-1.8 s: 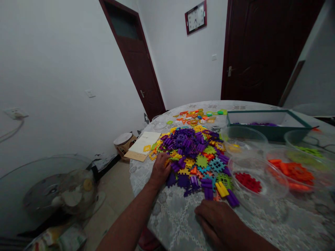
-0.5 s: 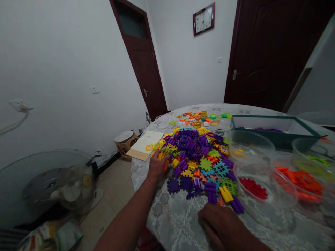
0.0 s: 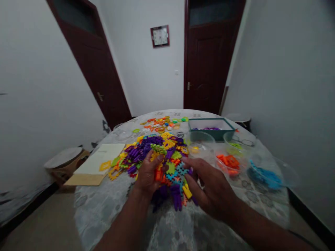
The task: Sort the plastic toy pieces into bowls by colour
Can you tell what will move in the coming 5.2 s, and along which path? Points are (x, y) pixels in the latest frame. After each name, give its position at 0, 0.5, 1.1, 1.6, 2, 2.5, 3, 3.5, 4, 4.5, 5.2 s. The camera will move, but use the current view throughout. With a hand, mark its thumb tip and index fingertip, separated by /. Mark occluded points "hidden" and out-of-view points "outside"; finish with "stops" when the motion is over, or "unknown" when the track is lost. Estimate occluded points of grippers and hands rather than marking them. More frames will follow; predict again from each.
amber toothed toy piece: (157, 154) (190, 156) (235, 151) (235, 162) stops
green toothed toy piece: (159, 149) (175, 159) (177, 157) (181, 160) (187, 167) (216, 149) (234, 146) stops
yellow toothed toy piece: hidden (177, 164) (177, 168) (179, 171) (182, 174) (182, 170) (184, 170) (185, 170) (200, 156) (212, 144) (193, 148)
yellow ribbed toy block: hidden hidden hidden hidden hidden hidden hidden hidden (180, 174) (182, 172) (196, 160)
red toothed toy piece: hidden hidden hidden hidden hidden hidden hidden hidden (185, 176) (188, 178) (183, 183)
orange ribbed toy block: (159, 175) (174, 184) (170, 183) (173, 186) (176, 191) (172, 187) (173, 185) (173, 188) (172, 188) (174, 189) (173, 192)
left hand: (165, 157)/(159, 152) (182, 167)/(176, 160) (179, 163)/(173, 159) (182, 166)/(178, 161) (186, 172)/(183, 167) (185, 167)/(185, 168) (178, 173)/(182, 165) (185, 173)/(186, 167) (180, 178)/(186, 167) (186, 177)/(188, 165) (187, 172)/(191, 166)
right hand: (188, 180)/(181, 165) (197, 158)/(192, 154) (244, 149)/(239, 148) (245, 148)/(238, 147) (202, 170)/(193, 164) (226, 152)/(220, 151) (255, 142)/(248, 135) (194, 176)/(186, 174) (208, 162)/(203, 161) (221, 148)/(217, 147) (192, 176)/(182, 172)

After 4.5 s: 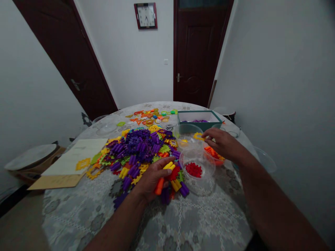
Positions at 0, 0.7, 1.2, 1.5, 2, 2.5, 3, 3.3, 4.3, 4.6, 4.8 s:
yellow toothed toy piece: (199, 137) (178, 142) (178, 142) (178, 142) (178, 142) (178, 142) hidden hidden hidden hidden hidden
yellow ribbed toy block: (169, 167) (183, 154) (192, 145) (190, 140) stops
red toothed toy piece: (174, 174) (168, 180) (167, 176) (170, 173) (171, 177) (195, 170) (195, 170) (195, 170) (195, 170) hidden hidden
orange ribbed toy block: (160, 185) (158, 190) (157, 186) (158, 186) (158, 188) (162, 180) (166, 177) (190, 156) hidden hidden hidden
left hand: (172, 172)/(175, 159) (173, 168)/(178, 160) (167, 172)/(175, 161) (169, 177)/(174, 158) (172, 172)/(175, 158) (156, 154)/(167, 155) (153, 152)/(169, 152) (151, 152)/(168, 150) (164, 160)/(165, 155) (181, 169)/(184, 159) (183, 166)/(187, 159)
right hand: (208, 140)/(204, 139) (178, 171)/(168, 168) (196, 143)/(194, 147) (201, 136)/(198, 132) (178, 171)/(171, 173) (202, 159)/(195, 156) (165, 188)/(164, 177) (192, 162)/(185, 152) (205, 151)/(207, 151) stops

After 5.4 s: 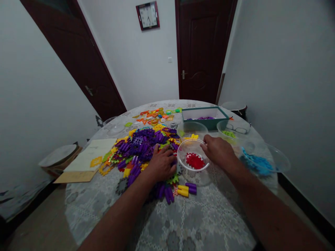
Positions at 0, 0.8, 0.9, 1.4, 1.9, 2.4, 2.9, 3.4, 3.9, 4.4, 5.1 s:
green lattice toy piece: hidden hidden hidden hidden hidden hidden (165, 151) (165, 161) (166, 175) hidden hidden
yellow ribbed toy block: (183, 190) (183, 190) (183, 190) hidden hidden hidden hidden hidden (151, 182) (148, 171) (152, 169)
purple ribbed toy block: hidden hidden hidden hidden hidden hidden hidden hidden (159, 170) (153, 159) (155, 162)
left hand: (176, 166)/(180, 162) (183, 191)/(181, 170) (184, 195)/(181, 171) (207, 204)/(187, 170) (184, 184)/(182, 172) (180, 175)/(178, 167) (175, 165)/(176, 162) (162, 154)/(164, 146) (164, 158)/(169, 152) (155, 148)/(158, 147) (145, 147)/(154, 150)
right hand: (203, 145)/(206, 144) (201, 144)/(205, 145) (201, 143)/(204, 142) (200, 140)/(203, 141) (199, 142)/(201, 144) (194, 146)/(196, 147) (194, 145)/(196, 146) (191, 147)/(192, 149) (177, 162)/(170, 157) (175, 123)/(176, 124) (153, 172)/(150, 158)

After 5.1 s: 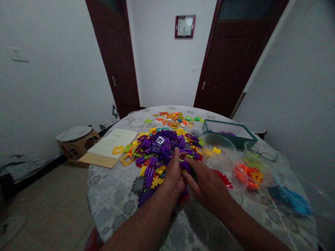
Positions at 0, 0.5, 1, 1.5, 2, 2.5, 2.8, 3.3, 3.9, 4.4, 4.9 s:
teal lattice toy piece: hidden (201, 167) (200, 162) (224, 152) (305, 175) hidden hidden hidden hidden hidden hidden
green lattice toy piece: hidden (193, 160) (192, 164) (197, 160) (204, 164) (208, 167) (209, 167) (226, 168) (263, 155) (268, 156) hidden
purple ribbed toy block: hidden hidden hidden hidden hidden hidden hidden (208, 169) (209, 171) (208, 175) (224, 169)
yellow ribbed toy block: (187, 173) (191, 173) (188, 174) (189, 173) (190, 175) (193, 178) (193, 179) (195, 179) (193, 180) (195, 183) (197, 180)
purple ribbed toy block: (185, 166) (188, 164) (186, 165) hidden hidden hidden hidden (196, 169) (194, 170) (197, 172) (199, 170)
left hand: (177, 148)/(184, 154) (187, 155)/(192, 155) (188, 156)/(191, 156) (193, 162)/(195, 155) (196, 165)/(197, 153) (198, 167)/(202, 156) (198, 167)/(202, 154) (200, 169)/(209, 160) (200, 171)/(206, 157) (202, 172)/(208, 160) (200, 160)/(204, 162)
right hand: (187, 176)/(185, 161) (199, 168)/(196, 159) (207, 160)/(204, 153) (234, 155)/(230, 152) (322, 179)/(307, 172) (267, 169)/(255, 162) (215, 175)/(209, 161) (230, 170)/(224, 164) (270, 156)/(262, 150) (213, 180)/(208, 172) (228, 171)/(225, 173)

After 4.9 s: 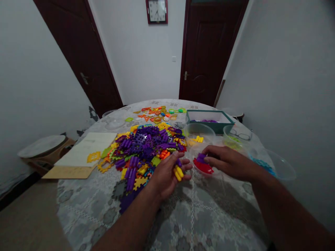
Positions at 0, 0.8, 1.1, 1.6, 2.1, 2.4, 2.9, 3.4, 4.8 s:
yellow ribbed toy block: (178, 173) (182, 164) (183, 164) (200, 137) (200, 138) (200, 138) (200, 138) (200, 138) hidden
purple ribbed toy block: (178, 164) (180, 155) (176, 152) (175, 155) (174, 154) (177, 154) (190, 158) (210, 142) hidden
left hand: (178, 153)/(183, 155) (180, 157)/(179, 148) (177, 151)/(174, 146) (178, 153)/(176, 148) (178, 155)/(178, 154) (180, 155)/(177, 152) (188, 160)/(186, 158) (184, 157)/(183, 164) (147, 239)/(133, 183)
right hand: (205, 160)/(203, 162) (182, 169)/(186, 173) (185, 167)/(188, 174) (210, 136)/(207, 131) (211, 149)/(211, 147) (209, 145)/(211, 149) (192, 164)/(185, 153) (209, 143)/(206, 138) (163, 205)/(161, 179)

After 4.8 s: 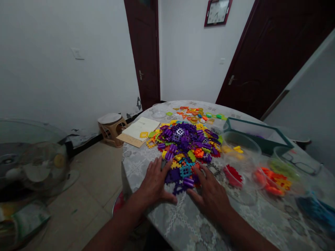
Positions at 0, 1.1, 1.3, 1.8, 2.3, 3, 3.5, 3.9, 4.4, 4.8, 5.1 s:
bunch of mixed-colour toy pieces: (182, 174) (187, 165) (188, 166) (190, 167) (189, 169) (185, 165) (183, 156) (180, 149) (196, 147) stops
left hand: (175, 205)/(171, 161) (183, 176)/(183, 155) (183, 176)/(185, 155) (184, 174)/(188, 155) (180, 175)/(186, 158) (185, 169)/(183, 160) (183, 159)/(180, 152) (184, 149)/(177, 143) (195, 144)/(196, 143) (196, 146)/(200, 143) (195, 145)/(198, 145)
right hand: (192, 188)/(195, 168) (192, 176)/(192, 160) (193, 177)/(192, 160) (193, 176)/(191, 160) (193, 181)/(188, 161) (192, 176)/(189, 158) (195, 164)/(195, 155) (199, 164)/(194, 157) (209, 163)/(205, 157) (209, 145)/(207, 143) (208, 144)/(207, 146)

